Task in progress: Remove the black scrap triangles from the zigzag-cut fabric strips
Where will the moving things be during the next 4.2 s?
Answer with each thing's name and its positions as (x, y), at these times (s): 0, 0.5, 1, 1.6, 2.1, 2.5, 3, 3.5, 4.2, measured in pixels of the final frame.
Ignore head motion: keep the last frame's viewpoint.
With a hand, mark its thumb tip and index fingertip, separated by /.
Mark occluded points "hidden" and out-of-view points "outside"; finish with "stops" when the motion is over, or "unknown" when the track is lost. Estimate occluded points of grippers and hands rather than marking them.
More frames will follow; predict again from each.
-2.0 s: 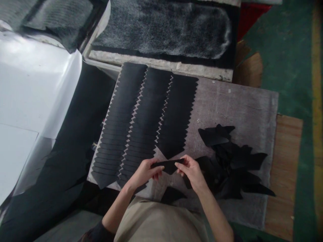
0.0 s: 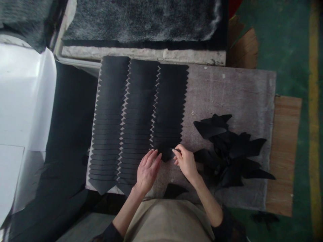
black triangular fabric piece: (187, 177) (187, 177) (187, 177) (187, 177) (187, 173) (179, 188) (165, 165) (164, 158) (165, 157)
left hand: (158, 163)/(161, 155) (157, 164)/(161, 155) (160, 164)/(162, 154) (162, 164)/(165, 154) (162, 164)/(165, 155) (175, 181)/(175, 166) (157, 161)/(154, 162) (154, 154)/(152, 157) (154, 153)/(152, 157)
right hand: (175, 150)/(174, 152) (174, 150)/(174, 152) (175, 149)/(176, 152) (182, 149)/(183, 148) (182, 173)/(189, 168) (186, 177)/(185, 177) (173, 160)/(175, 162) (175, 154)/(176, 158) (176, 154)/(178, 158)

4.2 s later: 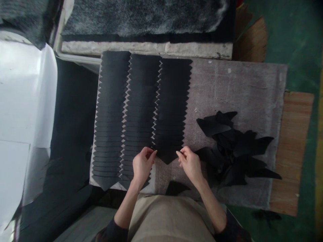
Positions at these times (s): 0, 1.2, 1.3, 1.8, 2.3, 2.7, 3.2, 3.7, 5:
black triangular fabric piece: (176, 188) (176, 188) (176, 188) (176, 188) (176, 188) (176, 188) (177, 188) (175, 182) (165, 162)
left hand: (156, 151)/(154, 155) (157, 159)/(157, 149) (157, 160)/(157, 150) (157, 163)/(158, 152) (165, 167)/(167, 155) (167, 167)/(172, 156) (166, 173)/(169, 163) (168, 178)/(175, 173) (155, 159)/(152, 165)
right hand: (178, 152)/(180, 156) (177, 152)/(180, 156) (177, 152)/(180, 157) (178, 152)/(181, 157) (179, 152)/(181, 154) (186, 163)/(187, 163) (187, 183)/(189, 184) (184, 190)/(185, 192) (175, 160)/(177, 163)

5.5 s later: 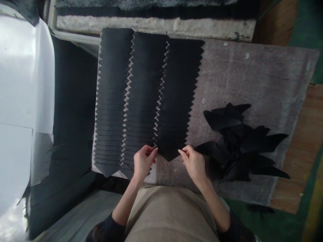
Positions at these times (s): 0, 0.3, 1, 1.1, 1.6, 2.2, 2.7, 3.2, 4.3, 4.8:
black triangular fabric piece: (209, 149) (209, 149) (209, 149) (209, 149) (210, 148) (166, 163) (166, 158) (168, 158) (164, 159) (164, 159)
black triangular fabric piece: hidden hidden hidden hidden hidden (208, 144) (208, 144) (208, 144) (178, 165) (175, 178)
left hand: (158, 149)/(155, 154) (158, 148)/(155, 153) (157, 150)/(155, 150) (158, 153)/(157, 150) (165, 160)/(168, 153) (158, 160)/(158, 167) (158, 156)/(155, 162) (159, 156)/(156, 162) (174, 176)/(175, 178) (168, 177)/(167, 181)
right hand: (181, 150)/(182, 154) (181, 150)/(183, 154) (187, 156)/(188, 154) (197, 159)/(195, 154) (216, 159)/(212, 150) (176, 162)/(177, 165) (177, 157)/(179, 159) (178, 155)/(181, 158) (182, 183)/(181, 184) (177, 175)/(177, 164)

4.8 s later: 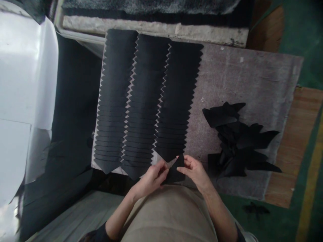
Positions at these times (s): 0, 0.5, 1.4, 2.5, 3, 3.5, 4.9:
black triangular fabric piece: (176, 171) (166, 161) (167, 158) (169, 159) (169, 159) (169, 159) hidden
bunch of black fabric pieces: hidden hidden hidden (231, 164) (250, 179) (251, 195) (149, 187)
left hand: (169, 170)/(168, 175) (155, 156)/(153, 161) (156, 154)/(154, 158) (160, 164)/(157, 164) (178, 175)/(177, 176) (239, 193)/(235, 176) (148, 186)/(148, 179)
right hand: (178, 168)/(177, 159) (176, 160)/(176, 162) (180, 157)/(181, 163) (221, 167)/(235, 158) (255, 178)/(250, 169) (265, 196)/(250, 178) (183, 174)/(184, 168)

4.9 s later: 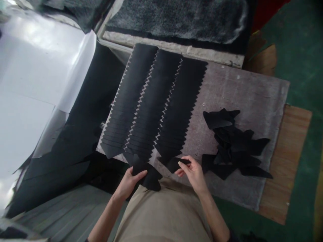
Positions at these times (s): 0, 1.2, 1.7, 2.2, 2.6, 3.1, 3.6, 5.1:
bunch of black fabric pieces: (147, 173) (149, 164) (149, 164) (151, 163) (152, 162) (151, 162) (150, 174) (146, 167)
black triangular fabric piece: (175, 164) (165, 157) (166, 157) (167, 157) (167, 155) (166, 155) (166, 155) hidden
left hand: (146, 171)/(146, 167) (153, 164)/(154, 152) (153, 165)/(154, 153) (155, 163)/(155, 152) (155, 161)/(155, 151) (154, 161)/(154, 155) (153, 177)/(154, 170) (150, 167)/(149, 166)
right hand: (180, 162)/(181, 159) (170, 156)/(171, 156) (170, 156)/(171, 156) (172, 156)/(172, 157) (176, 156)/(177, 161) (178, 160)/(179, 161) (159, 171)/(161, 173) (166, 164)/(167, 166)

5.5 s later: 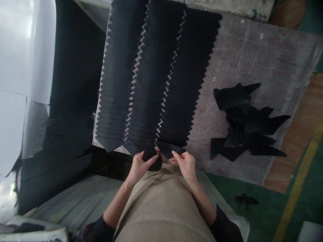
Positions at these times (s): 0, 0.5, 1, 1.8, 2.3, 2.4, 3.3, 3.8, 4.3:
bunch of black fabric pieces: (152, 157) (154, 156) (156, 155) (149, 156) (155, 165) (157, 167) (156, 172) (159, 166) (159, 172)
black triangular fabric piece: (169, 149) (172, 151) (172, 149) (174, 142) (171, 140) (171, 140) (171, 140) hidden hidden
black triangular fabric piece: hidden hidden hidden hidden hidden hidden (168, 162) (169, 155) (169, 154)
left hand: (158, 156)/(157, 150) (159, 154)/(159, 148) (160, 151)/(159, 146) (152, 152)/(151, 151) (160, 163)/(160, 161) (163, 165)/(164, 160) (159, 162)/(158, 165) (157, 154)/(156, 159) (160, 159)/(161, 159)
right hand: (174, 151)/(173, 154) (175, 151)/(175, 155) (184, 149)/(184, 155) (166, 154)/(161, 141) (162, 154)/(162, 142) (158, 158)/(160, 153) (171, 162)/(173, 163) (179, 153)/(178, 156) (179, 152)/(178, 155)

